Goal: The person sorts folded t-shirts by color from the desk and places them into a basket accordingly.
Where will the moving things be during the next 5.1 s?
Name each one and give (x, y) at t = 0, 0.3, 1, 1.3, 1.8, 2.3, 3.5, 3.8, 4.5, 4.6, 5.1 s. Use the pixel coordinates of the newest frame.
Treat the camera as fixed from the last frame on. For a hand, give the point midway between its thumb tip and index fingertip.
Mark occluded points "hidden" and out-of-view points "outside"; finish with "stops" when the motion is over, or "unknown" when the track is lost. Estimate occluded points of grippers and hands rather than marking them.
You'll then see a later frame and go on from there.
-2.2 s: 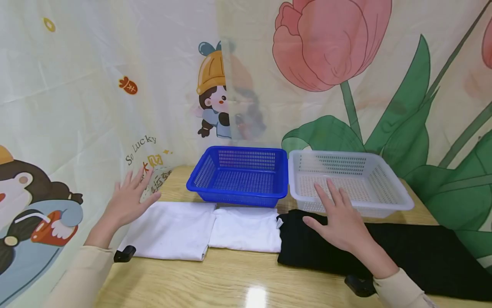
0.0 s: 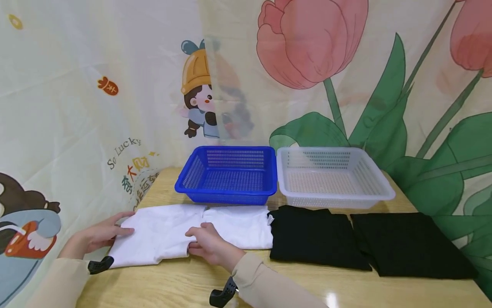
larger folded white t-shirt: (158, 234) (156, 235) (149, 238) (152, 237) (157, 236) (168, 206) (224, 167) (224, 168) (227, 176) stops
left hand: (130, 222) (130, 223) (128, 224) (128, 224) (132, 223) (135, 189) (202, 158) (205, 161) (208, 170) (208, 168) (198, 170)
right hand: (190, 232) (186, 230) (177, 223) (179, 226) (185, 221) (203, 189) (248, 160) (247, 163) (246, 173) (245, 171) (266, 163)

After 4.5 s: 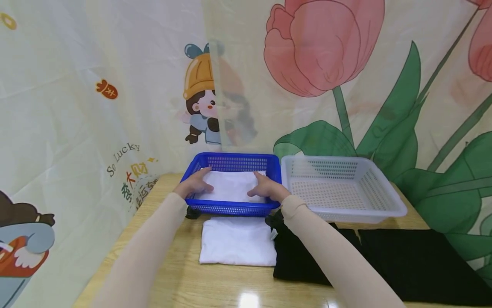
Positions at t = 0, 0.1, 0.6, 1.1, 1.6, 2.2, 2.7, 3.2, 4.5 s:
smaller folded white t-shirt: (238, 240) (238, 240) (238, 240) (238, 240) (238, 240) (238, 240) (226, 240) (224, 240) (215, 208)
left hand: (209, 178) (209, 176) (199, 179) (192, 214) (201, 231) (203, 233) (196, 232) (201, 233) (188, 200)
right hand: (249, 182) (249, 181) (272, 175) (276, 209) (270, 234) (263, 235) (253, 232) (247, 233) (240, 199)

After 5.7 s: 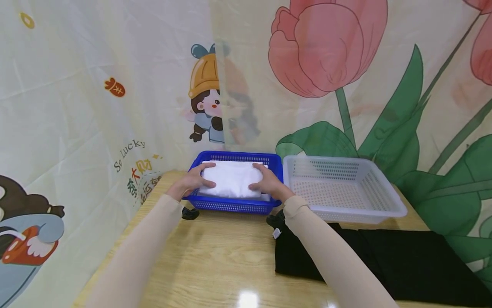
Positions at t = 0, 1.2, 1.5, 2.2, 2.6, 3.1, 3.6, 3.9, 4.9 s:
left hand: (213, 175) (214, 183) (212, 179) (237, 198) (258, 223) (273, 236) (281, 235) (282, 236) (287, 238)
right hand: (249, 175) (250, 184) (253, 177) (357, 207) (376, 236) (378, 245) (367, 247) (362, 248) (352, 245)

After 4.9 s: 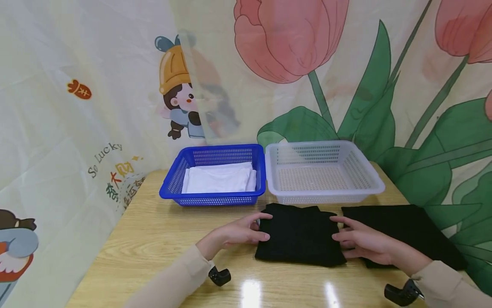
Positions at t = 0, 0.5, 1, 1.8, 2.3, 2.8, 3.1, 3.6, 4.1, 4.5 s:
folded black t-shirt with white tag: (300, 234) (296, 234) (299, 234) (338, 198) (335, 165) (324, 164) (322, 168) (319, 172) (317, 173) (316, 176)
left hand: (270, 228) (270, 228) (275, 231) (305, 195) (306, 164) (299, 164) (298, 167) (297, 170) (296, 172) (295, 174)
right hand: (333, 228) (317, 229) (319, 229) (361, 186) (354, 155) (341, 157) (338, 162) (335, 167) (331, 169) (331, 173)

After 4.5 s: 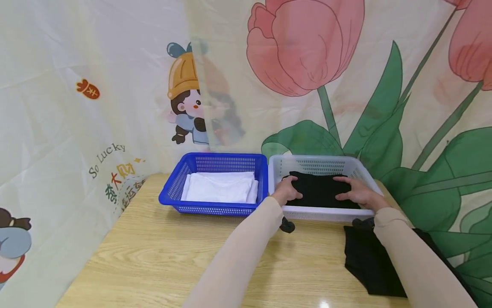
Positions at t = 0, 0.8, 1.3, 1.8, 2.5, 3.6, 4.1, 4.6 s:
plain folded black t-shirt: (398, 262) (398, 262) (398, 262) (398, 262) (401, 264) (383, 263) (375, 263) (371, 259)
left hand: (299, 187) (307, 196) (322, 228) (328, 242) (341, 244) (348, 248) (344, 248) (338, 243)
right hand: (335, 187) (395, 197) (428, 231) unknown

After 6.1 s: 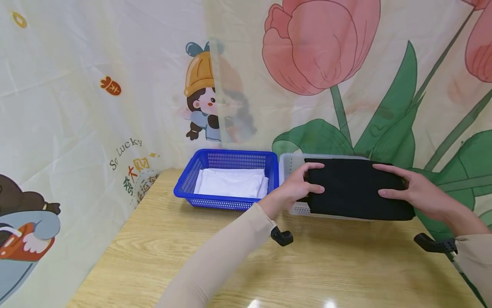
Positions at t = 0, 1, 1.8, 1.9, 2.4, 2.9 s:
plain folded black t-shirt: (357, 188) (339, 181) (331, 183) (331, 184) (330, 187) (329, 189)
left hand: (324, 177) (312, 170) (308, 175) (308, 175) (306, 179) (307, 181)
right hand: (377, 178) (358, 172) (351, 175) (350, 175) (349, 179) (347, 186)

